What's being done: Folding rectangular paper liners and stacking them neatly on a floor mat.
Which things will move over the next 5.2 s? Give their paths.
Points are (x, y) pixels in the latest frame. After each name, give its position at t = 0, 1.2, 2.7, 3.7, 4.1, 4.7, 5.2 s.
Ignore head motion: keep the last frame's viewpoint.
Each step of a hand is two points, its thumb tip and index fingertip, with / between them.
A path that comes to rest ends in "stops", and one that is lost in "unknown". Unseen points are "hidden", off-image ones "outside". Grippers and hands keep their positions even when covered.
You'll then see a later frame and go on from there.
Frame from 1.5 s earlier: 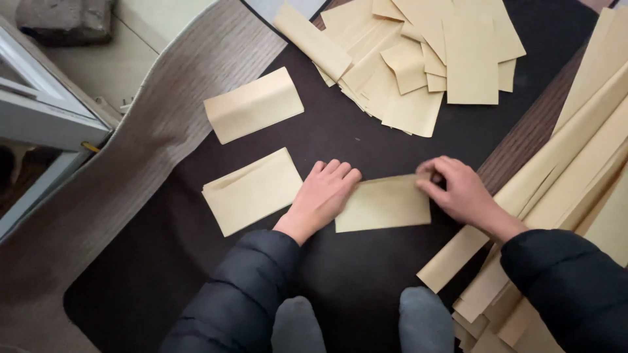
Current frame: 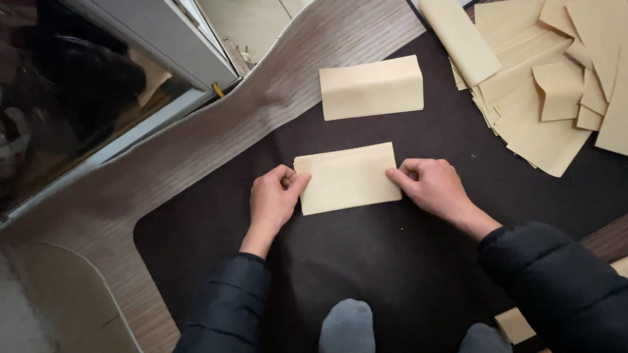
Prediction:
tan rectangular paper liner: (348, 178) (374, 178) stops
tan rectangular paper liner: (549, 137) (549, 137) (488, 234) (491, 231) stops
left hand: (307, 180)/(296, 187) (373, 191)/(366, 181) (482, 203)/(478, 200) (484, 200)/(477, 194) (486, 191)/(474, 189) (464, 187)/(458, 189) (500, 206)/(504, 201)
right hand: (391, 173)/(403, 187) (503, 178)/(517, 170) (526, 222)/(528, 226) (544, 227)/(546, 228) (548, 229)/(563, 234) (550, 236)/(559, 239) (520, 226)/(527, 207)

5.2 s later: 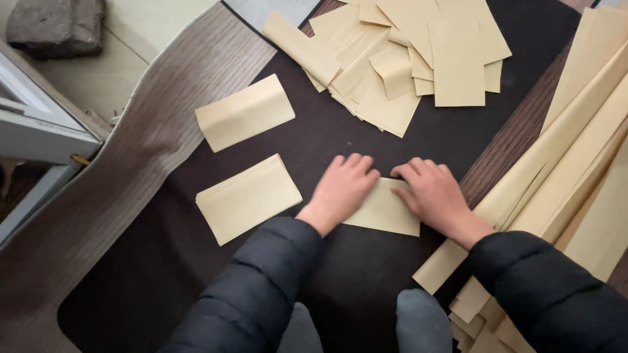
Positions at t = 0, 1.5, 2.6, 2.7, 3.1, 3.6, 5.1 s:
tan rectangular paper liner: (379, 207) (232, 211) stops
tan rectangular paper liner: (392, 109) (392, 109) (392, 109) (392, 109) (392, 109) (392, 109) (332, 198)
left hand: (369, 182)/(370, 177) (208, 222)/(199, 234) (254, 222)/(243, 218) (256, 228)/(248, 214) (264, 228)/(253, 216) (289, 161)/(283, 147) (299, 200)/(288, 215)
right hand: (399, 192)/(397, 174) (279, 187)/(290, 192) (282, 186)/(299, 189) (280, 186)/(299, 190) (339, 179)/(340, 190) (388, 150)/(399, 132) (378, 192)/(376, 189)

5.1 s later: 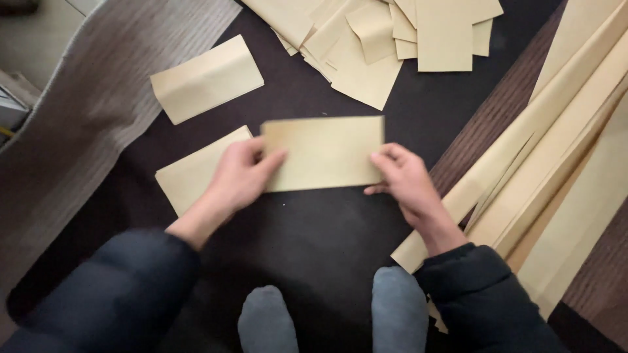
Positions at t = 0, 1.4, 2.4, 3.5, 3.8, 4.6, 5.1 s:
tan rectangular paper liner: (323, 153) (122, 172) (213, 190) (213, 190) (213, 190) hidden hidden
tan rectangular paper liner: (369, 78) (369, 78) (369, 78) (386, 131) (387, 135) (265, 158) (248, 170)
left hand: (289, 157)/(276, 172) (189, 186)/(177, 197) (322, 141)/(327, 133) (363, 174)/(387, 143) (390, 185)/(387, 177) (206, 163)/(206, 163) (200, 190)/(198, 197)
right hand: (376, 156)/(374, 153) (260, 150)/(277, 156) (437, 114)/(445, 95) (439, 137)/(433, 107) (450, 131)/(431, 95) (309, 152)/(314, 159) (281, 158)/(295, 163)

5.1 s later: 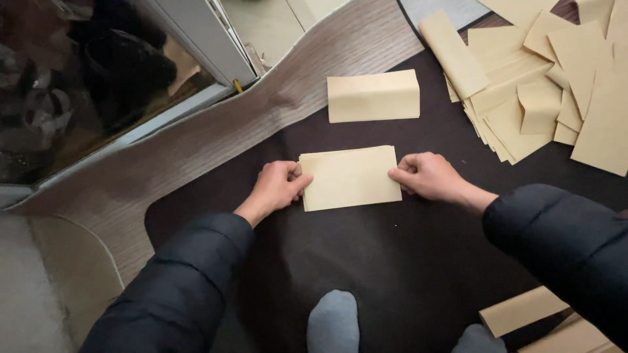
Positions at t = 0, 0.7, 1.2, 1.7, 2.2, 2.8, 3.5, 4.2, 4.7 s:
tan rectangular paper liner: (350, 177) (349, 175) (350, 176) (345, 175) (358, 163) stops
tan rectangular paper liner: (604, 124) (604, 124) (604, 124) (604, 124) (604, 124) (604, 124) (603, 131) (526, 183) (526, 181)
left hand: (306, 181)/(301, 186) (308, 175)/(300, 182) (302, 171)/(295, 180) (297, 176)/(299, 175) (323, 213)/(342, 144) (332, 204)/(344, 132) (469, 206)/(489, 194) (472, 208)/(500, 202) (487, 187)/(487, 178)
right hand: (392, 176)/(400, 185) (388, 172)/(401, 180) (389, 169)/(403, 181) (401, 166)/(398, 157) (415, 163)/(412, 156) (429, 158)/(428, 150) (570, 193)/(596, 167) (570, 181)/(607, 159) (584, 171)/(588, 168)

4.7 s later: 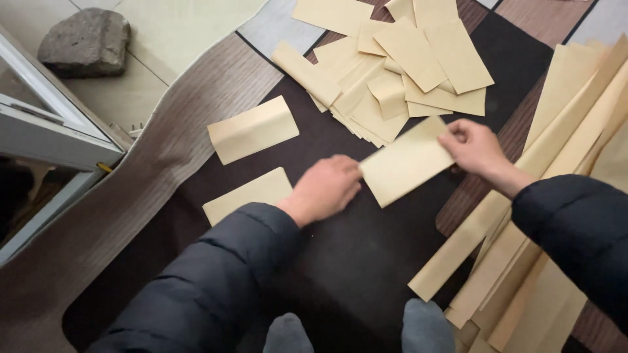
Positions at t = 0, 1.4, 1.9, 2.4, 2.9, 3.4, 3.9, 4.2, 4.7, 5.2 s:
tan rectangular paper liner: (409, 162) (246, 216) (249, 216) (247, 201) stops
tan rectangular paper liner: (427, 111) (427, 111) (427, 111) (427, 111) (424, 111) (424, 132) (410, 171) (412, 191) (393, 163) (276, 182)
left hand: (358, 186)/(358, 177) (213, 233)/(207, 241) (216, 233)/(207, 240) (257, 239)/(254, 224) (307, 188)/(301, 182) (371, 191)/(384, 167) (386, 232)/(394, 207) (382, 222)/(379, 206) (348, 169)/(329, 129) (233, 200)/(228, 207)
right hand: (442, 139)/(446, 134) (276, 201)/(289, 203) (279, 197)/(298, 200) (282, 194)/(301, 196) (402, 142)/(403, 112) (401, 193)/(411, 158) (424, 153)/(425, 131) (415, 173)/(445, 136) (428, 142)/(428, 138) (316, 174)/(325, 176)

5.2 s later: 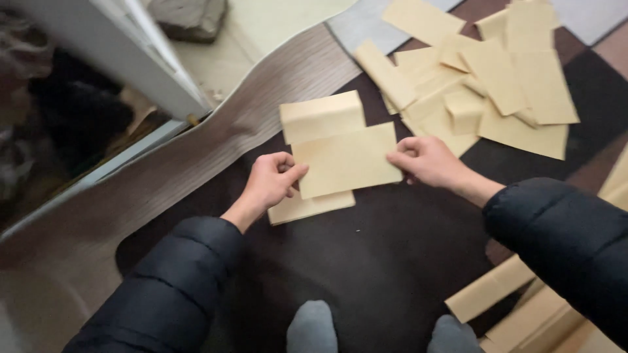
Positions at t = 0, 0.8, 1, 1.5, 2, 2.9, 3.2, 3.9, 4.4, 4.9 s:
tan rectangular paper liner: (346, 160) (312, 188) (313, 188) (313, 187) (322, 180) (322, 180) (322, 180) (322, 180) (322, 180) hidden
tan rectangular paper liner: (525, 133) (525, 133) (525, 133) (525, 133) (525, 133) (521, 156) (469, 197) (464, 194) (422, 165) (328, 192)
left hand: (307, 167)/(299, 173) (278, 199)/(271, 208) (279, 198)/(272, 207) (281, 198)/(269, 209) (334, 208)/(333, 192) (437, 212)/(445, 191) (433, 195)/(444, 181) (418, 199)/(434, 185) (385, 156)/(379, 153) (286, 195)/(278, 201)
right hand: (391, 159)/(398, 164) (350, 179)/(363, 189) (350, 180)/(365, 193) (350, 179)/(366, 192) (352, 181)/(367, 189) (485, 200)/(497, 173) (458, 241)/(455, 211) (499, 192)/(498, 185) (467, 170)/(471, 157) (373, 187)/(374, 193)

